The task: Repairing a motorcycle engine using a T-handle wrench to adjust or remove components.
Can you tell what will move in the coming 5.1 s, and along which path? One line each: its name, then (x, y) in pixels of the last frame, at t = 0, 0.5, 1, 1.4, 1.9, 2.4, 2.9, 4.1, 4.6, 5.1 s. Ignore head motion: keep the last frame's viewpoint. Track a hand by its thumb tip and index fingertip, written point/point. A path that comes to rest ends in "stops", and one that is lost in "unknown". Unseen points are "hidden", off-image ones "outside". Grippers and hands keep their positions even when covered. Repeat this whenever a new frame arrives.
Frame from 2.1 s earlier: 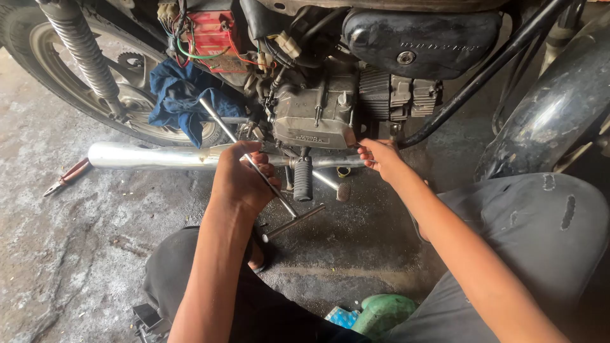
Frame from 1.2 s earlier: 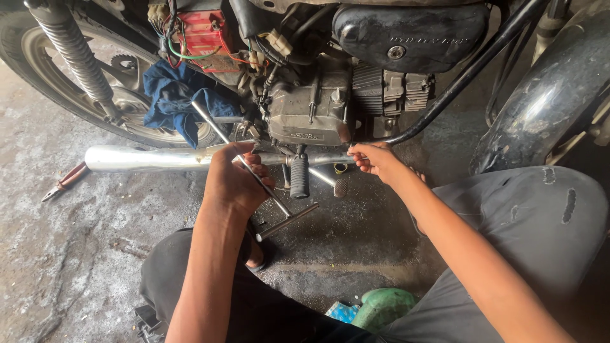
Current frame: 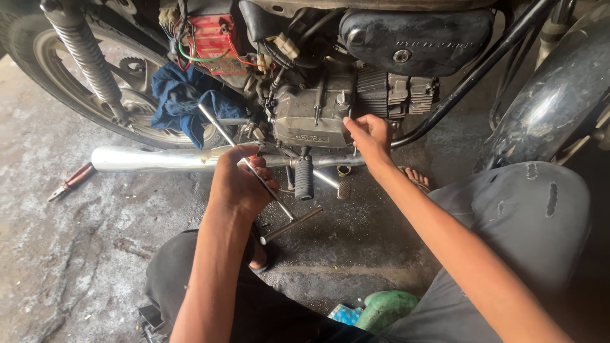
steel T-handle wrench: (254, 170) (251, 171) (249, 173) (245, 179) (239, 177) (242, 174) (246, 175) (248, 174) (250, 176) (252, 177)
long steel engine cover bolt: hidden hidden hidden (323, 131) (322, 132) (333, 127) (334, 121) (342, 124) stops
left hand: (253, 147)/(251, 156) (250, 150)/(248, 158) (248, 152)/(247, 160) (246, 154)/(243, 162) (243, 152)/(236, 165) (246, 152)/(243, 160) (249, 154)/(246, 163) (250, 153)/(248, 163) (254, 157)/(251, 166) (256, 156)/(253, 166)
right hand: (346, 119)/(351, 129) (342, 128)/(348, 135) (346, 128)/(351, 135) (341, 134)/(344, 139) (340, 133)/(342, 139) (340, 137)/(344, 139) (342, 127)/(344, 134) (334, 153)/(337, 154) (314, 134)/(314, 124) (310, 141)/(311, 139)

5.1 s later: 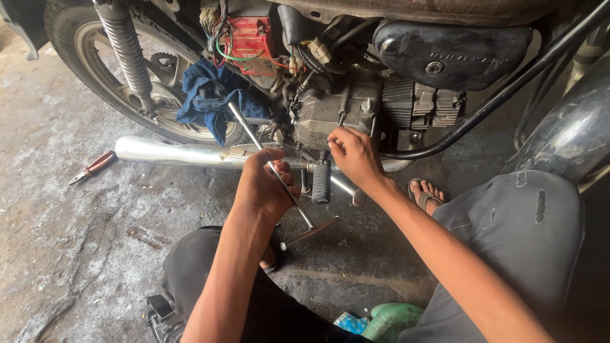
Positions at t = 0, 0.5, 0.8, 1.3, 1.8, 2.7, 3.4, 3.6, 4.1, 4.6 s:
steel T-handle wrench: (274, 171) (274, 170) (274, 170) (276, 171) (287, 170) (350, 179) (351, 213) (350, 211) (349, 207) (352, 202)
left hand: (280, 151)/(276, 160) (280, 153)/(275, 160) (280, 151)/(275, 160) (282, 151)/(276, 160) (297, 154)/(289, 161) (364, 175)/(357, 184) (375, 205)/(362, 213) (374, 203)/(364, 211) (372, 198)/(361, 203) (373, 198)/(361, 203)
right hand: (331, 142)/(331, 140) (336, 141)/(335, 140) (337, 140)/(337, 139) (339, 135)/(340, 132) (338, 151)/(339, 152) (337, 268)/(326, 246) (333, 290)/(332, 285) (334, 287)/(334, 285) (334, 279)/(336, 280) (335, 279)/(336, 279)

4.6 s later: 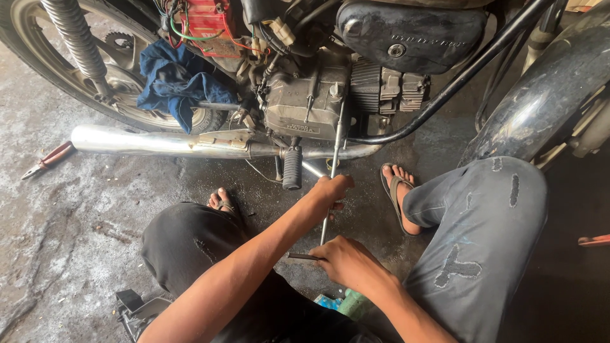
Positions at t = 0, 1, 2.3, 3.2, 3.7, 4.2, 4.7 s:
steel T-handle wrench: (332, 186) (342, 162) (302, 193) (305, 188) stops
left hand: (352, 182)/(341, 188) (352, 153)/(354, 159) (322, 148)/(316, 156) (323, 148)/(321, 154) stops
right hand: (315, 262)/(316, 262) (329, 225)/(326, 213) (295, 272)/(290, 258) (294, 270)/(289, 257) (295, 268)/(291, 254) stops

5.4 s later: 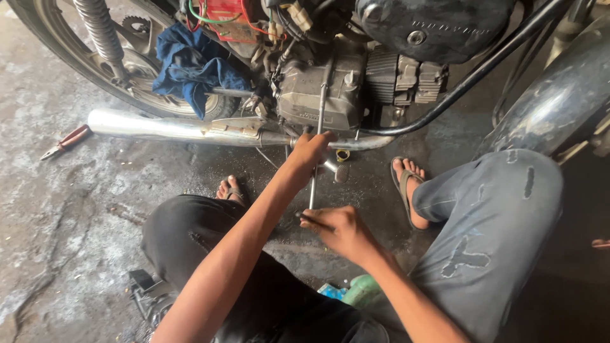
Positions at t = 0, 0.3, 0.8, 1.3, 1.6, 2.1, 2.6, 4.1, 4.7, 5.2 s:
steel T-handle wrench: (316, 156) (313, 178) (327, 209) (335, 203) (336, 205) (337, 203) (336, 202) (338, 196) (336, 194) (353, 163)
left hand: (331, 136)/(329, 143) (332, 141)/(330, 147) (351, 164)/(344, 173) (362, 172)/(352, 180) (362, 174)/(353, 184) (362, 171)/(359, 176) (361, 171)/(353, 176) (360, 170)/(351, 178) (367, 157)/(355, 163) (372, 127)/(370, 132)
right hand: (305, 226)/(302, 216) (294, 254)/(289, 243) (315, 284)/(313, 278) (318, 277)/(318, 273) (319, 277)/(317, 270) (322, 272)/(318, 263) (321, 272)/(319, 268) (324, 254)/(323, 243) (318, 267)/(311, 255) (332, 241)/(327, 232)

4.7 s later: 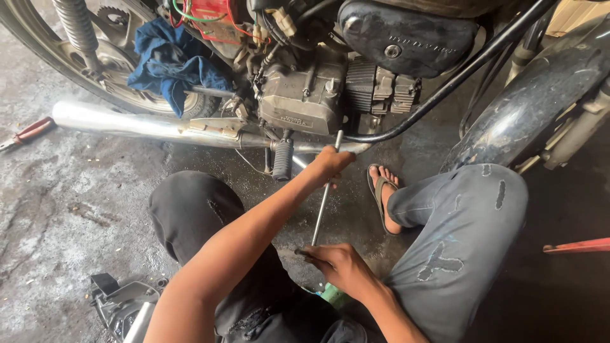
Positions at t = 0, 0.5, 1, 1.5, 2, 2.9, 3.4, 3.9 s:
steel T-handle wrench: (326, 191) (346, 158) (343, 204) (357, 202) (350, 202) stops
left hand: (355, 156)/(343, 162) (363, 125)/(361, 131) (355, 180)/(354, 186) (366, 191)/(370, 199) (367, 186)/(367, 195) (363, 188)/(366, 197) stops
right hand: (310, 261)/(303, 249) (327, 233)/(322, 223) (398, 105)/(397, 125) (354, 107)/(347, 85) (355, 111)/(350, 88) (356, 109)/(353, 101) (355, 99)/(347, 94) (355, 97)/(346, 95)

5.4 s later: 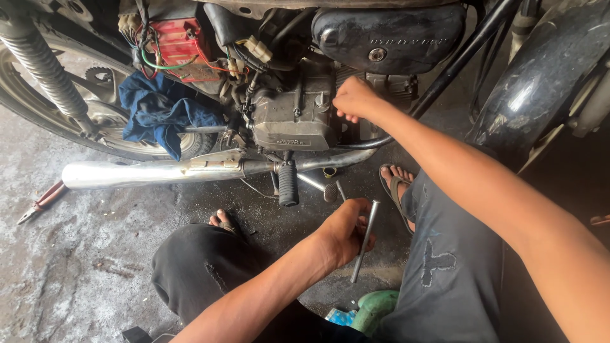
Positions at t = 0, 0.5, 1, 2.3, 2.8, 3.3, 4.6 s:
steel T-handle wrench: (355, 221) (353, 220) (353, 221) (356, 221) (360, 223) (361, 226) (353, 236)
left hand: (369, 206)/(364, 216) (368, 205)/(364, 213) (369, 205)/(363, 213) (373, 209)/(374, 216) (377, 213)/(377, 218) (379, 215)/(377, 220) (372, 226)/(370, 232)
right hand: (341, 102)/(337, 109) (339, 96)/(333, 104) (335, 104)/(333, 112) (297, 111)/(297, 110) (298, 129)/(295, 123) (303, 128)/(299, 122) (326, 132)/(329, 126)

